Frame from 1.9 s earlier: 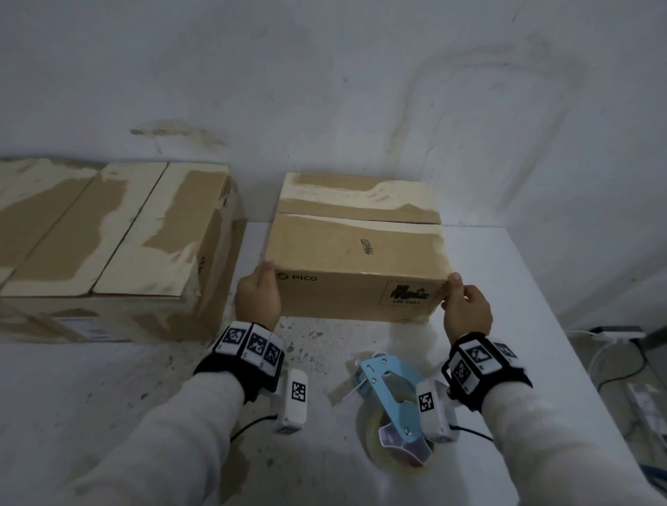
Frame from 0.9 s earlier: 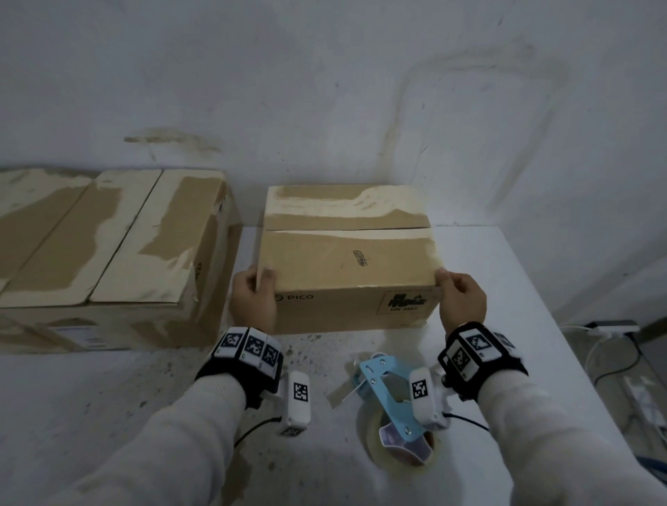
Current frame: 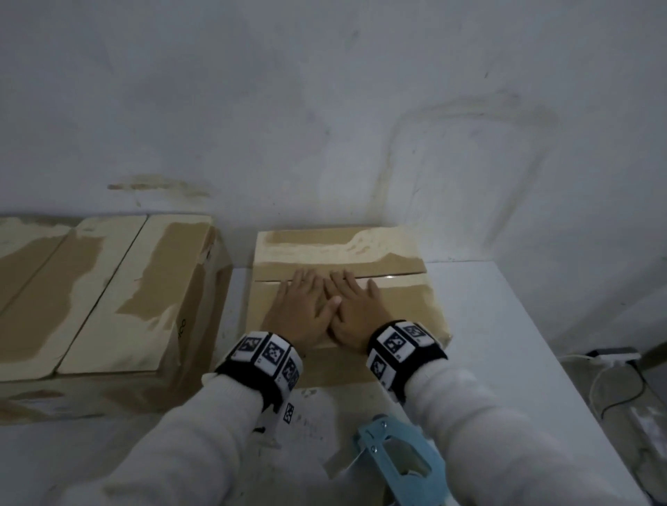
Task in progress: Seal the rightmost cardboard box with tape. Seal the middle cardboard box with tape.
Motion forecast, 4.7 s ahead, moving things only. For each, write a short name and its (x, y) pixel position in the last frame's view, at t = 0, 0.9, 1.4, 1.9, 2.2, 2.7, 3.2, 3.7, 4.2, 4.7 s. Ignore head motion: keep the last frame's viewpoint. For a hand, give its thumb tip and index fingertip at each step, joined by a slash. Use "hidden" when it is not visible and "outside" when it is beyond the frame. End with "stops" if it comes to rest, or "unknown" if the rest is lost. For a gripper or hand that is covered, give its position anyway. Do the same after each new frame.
cardboard box with PICO logo and black stamp: (344, 303) (341, 305) (345, 303) (424, 294) (428, 286) (439, 280) (449, 277) stops
cardboard box with torn pale patches: (107, 311) (107, 311) (107, 311) (107, 311) (107, 311) (107, 311) (144, 303) (169, 309) (186, 324) (222, 353)
left hand: (338, 296)/(322, 270) (292, 295)/(259, 268) (338, 367)/(316, 288) (435, 340)/(417, 273) (445, 324)/(425, 262) (412, 326)/(391, 275) (170, 369)/(151, 290) (121, 401)/(133, 306) (214, 399)/(203, 324) (312, 416)/(280, 350)
right hand: (328, 306)/(326, 275) (381, 301)/(406, 270) (365, 369)/(380, 290) (473, 339)/(476, 275) (480, 324)/(478, 264) (442, 334)/(431, 284) (180, 376)/(172, 318) (184, 373)/(181, 333) (373, 380)/(354, 352) (444, 458)/(411, 425)

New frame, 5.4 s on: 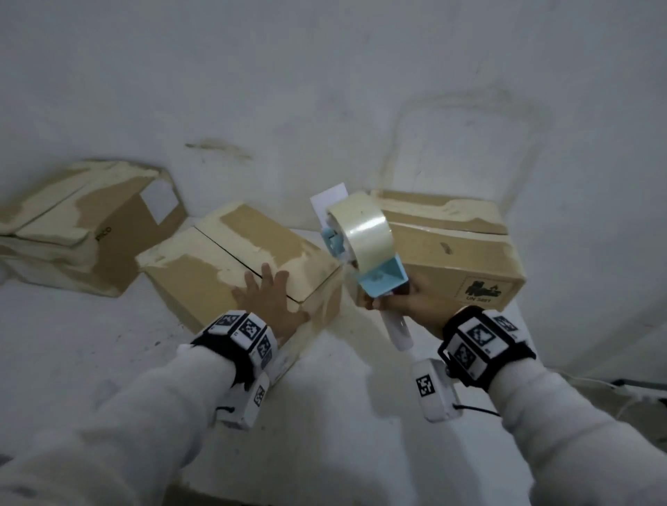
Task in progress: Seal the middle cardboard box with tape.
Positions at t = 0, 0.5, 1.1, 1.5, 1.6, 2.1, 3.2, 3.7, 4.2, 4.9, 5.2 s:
cardboard box with torn pale patches: (245, 282) (254, 306) (254, 306) (254, 306) (254, 306) (254, 306) (260, 310) (241, 302) (198, 246) (199, 246) (206, 248)
blue tape dispenser with clear tape roll: (365, 248) (292, 185) (241, 202) (234, 211) (229, 209) (222, 214) (234, 227) (293, 266) (234, 219) (274, 251) (272, 250)
left hand: (311, 311)/(286, 273) (209, 217)/(242, 258) (204, 219)/(208, 212) (181, 217)/(171, 206) (182, 219)/(173, 212) (185, 237)/(194, 238) (198, 239)/(205, 234) (198, 239)/(196, 218) (256, 300)/(211, 248) (252, 291)/(234, 235) (250, 290)/(256, 248)
right hand: (372, 309)/(368, 287) (294, 254)/(289, 243) (232, 244)/(240, 242) (226, 245)/(238, 249) (222, 244)/(233, 248) (220, 246)/(226, 245) (248, 264)/(254, 266) (290, 307)/(290, 300) (235, 264)/(241, 261) (272, 296)/(277, 290) (280, 298)/(278, 291)

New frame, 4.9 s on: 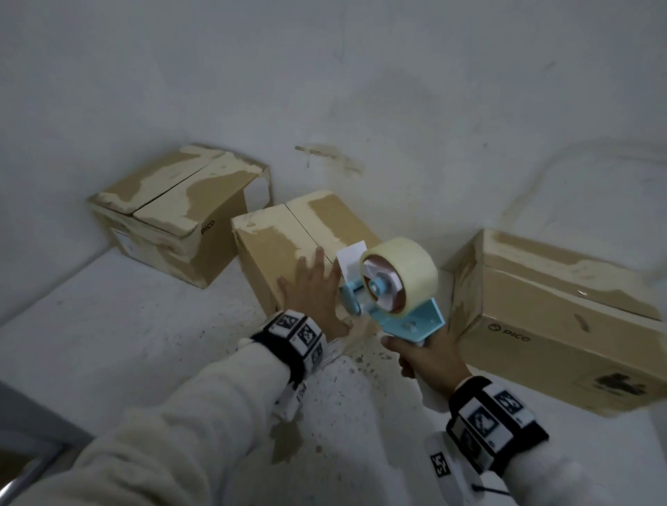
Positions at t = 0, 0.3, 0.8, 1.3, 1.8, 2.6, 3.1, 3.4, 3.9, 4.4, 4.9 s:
cardboard box with torn pale patches: (307, 266) (313, 268) (321, 273) (318, 265) (320, 265) (311, 286) (303, 286) stops
blue tape dispenser with clear tape roll: (391, 292) (389, 289) (426, 344) (410, 334) (451, 336) (401, 259) (359, 262) (363, 272) (356, 280) (314, 289) (314, 290)
left hand: (353, 326)/(342, 260) (350, 324)/(361, 277) (358, 319)/(362, 275) (367, 306)/(362, 273) (378, 311)/(364, 270) (311, 274)/(319, 272) (298, 245)/(316, 273) (304, 255)/(316, 282) (240, 247)/(242, 251) (215, 269)/(219, 275) (223, 282)/(229, 288)
right hand: (385, 345)/(391, 339) (393, 348)/(393, 341) (422, 403)/(432, 393) (401, 393)/(411, 390) (436, 393)/(447, 397) (391, 318)/(405, 324) (358, 320)/(368, 317) (356, 327)/(364, 324) (349, 335)/(359, 340) (321, 336)/(322, 333) (323, 339)/(321, 330)

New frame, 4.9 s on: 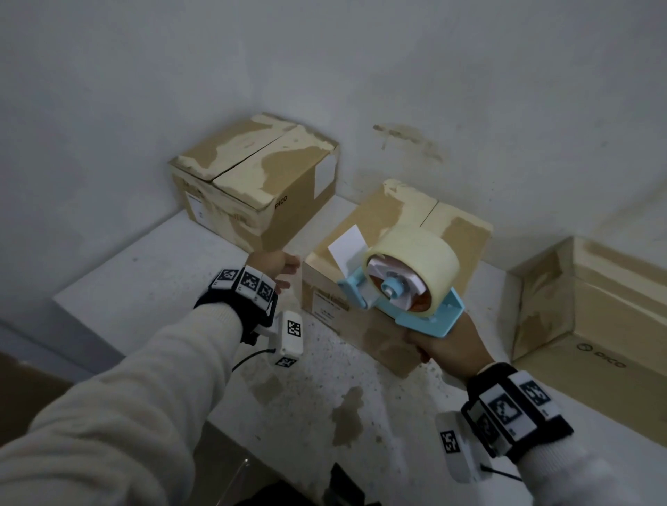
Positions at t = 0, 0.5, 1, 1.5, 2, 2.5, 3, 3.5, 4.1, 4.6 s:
cardboard box with torn pale patches: (394, 273) (394, 273) (402, 279) (407, 280) (403, 275) (404, 278) (400, 275) (394, 270) (404, 297) (412, 312)
blue tape dispenser with clear tape roll: (403, 284) (402, 283) (415, 288) (508, 359) (513, 358) (534, 377) (499, 368) (513, 373) (554, 309) (611, 246)
left hand: (300, 261)/(304, 268) (303, 250)/(298, 249) (349, 272)/(314, 238) (376, 287)/(318, 239) (426, 335)/(409, 279) (451, 347)/(410, 282) (427, 360)/(406, 333) (438, 359)/(411, 333) (348, 352)/(368, 311) (503, 223)/(466, 269)
right hand: (407, 335)/(410, 327) (406, 336)/(411, 331) (428, 345)/(431, 331) (516, 415)/(534, 413) (519, 416)/(536, 414) (545, 440)/(560, 433) (507, 434)/(520, 431) (511, 437)/(533, 444) (533, 371)/(557, 387) (557, 313)/(581, 324)

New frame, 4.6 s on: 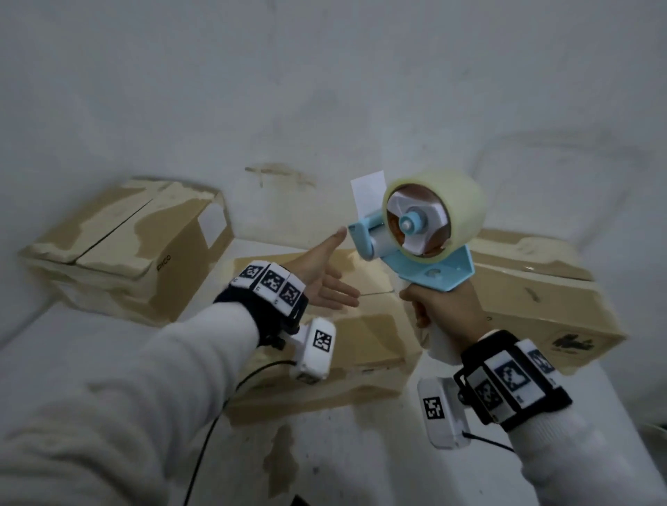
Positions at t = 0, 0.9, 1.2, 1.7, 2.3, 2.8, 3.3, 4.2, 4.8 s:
cardboard box with torn pale patches: (323, 336) (323, 336) (323, 336) (323, 336) (323, 336) (323, 336) (321, 330) (290, 299) (299, 297)
blue tape dispenser with clear tape roll: (422, 232) (432, 278) (429, 271) (427, 273) (426, 276) (423, 276) (422, 269) (407, 276) (435, 298)
left hand: (349, 233)/(344, 279) (374, 225)/(370, 212) (371, 235)/(371, 226) (370, 245)/(366, 231) (374, 247)/(369, 234) (374, 248)/(370, 252) (371, 290)/(381, 262) (378, 337)/(365, 264) (382, 333)/(399, 287)
right hand: (406, 296)/(421, 300) (403, 323)/(412, 323) (404, 319)/(413, 318) (405, 319)/(414, 320) (406, 322)/(414, 326) (403, 322)/(415, 322) (410, 331)/(416, 330) (390, 319)/(398, 317) (418, 350)/(424, 345)

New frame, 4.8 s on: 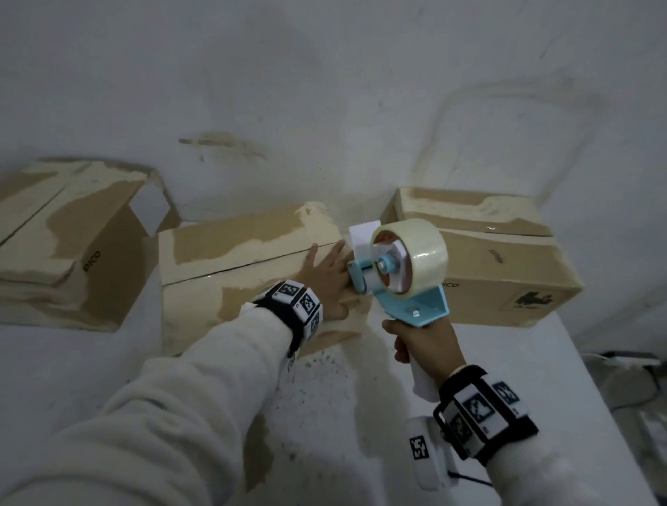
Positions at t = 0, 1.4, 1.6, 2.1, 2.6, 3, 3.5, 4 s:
cardboard box with torn pale patches: (258, 282) (259, 278) (258, 277) (255, 276) (260, 277) (265, 277) (288, 266) (277, 262)
blue tape dispenser with clear tape roll: (402, 271) (422, 306) (418, 309) (408, 305) (420, 339) (389, 375) (369, 398) (366, 392)
left hand: (351, 311)/(365, 260) (366, 284)/(356, 250) (366, 282)/(355, 249) (358, 283)/(356, 248) (372, 283)/(355, 251) (370, 289)/(351, 247) (369, 307)/(365, 249) (288, 263)/(269, 238)
right hand: (387, 327)/(394, 322) (409, 372)/(415, 366) (408, 373)/(415, 368) (391, 367)/(403, 364) (402, 400)/(413, 402) (413, 407)/(414, 380) (408, 414)/(389, 375) (366, 269)/(361, 257)

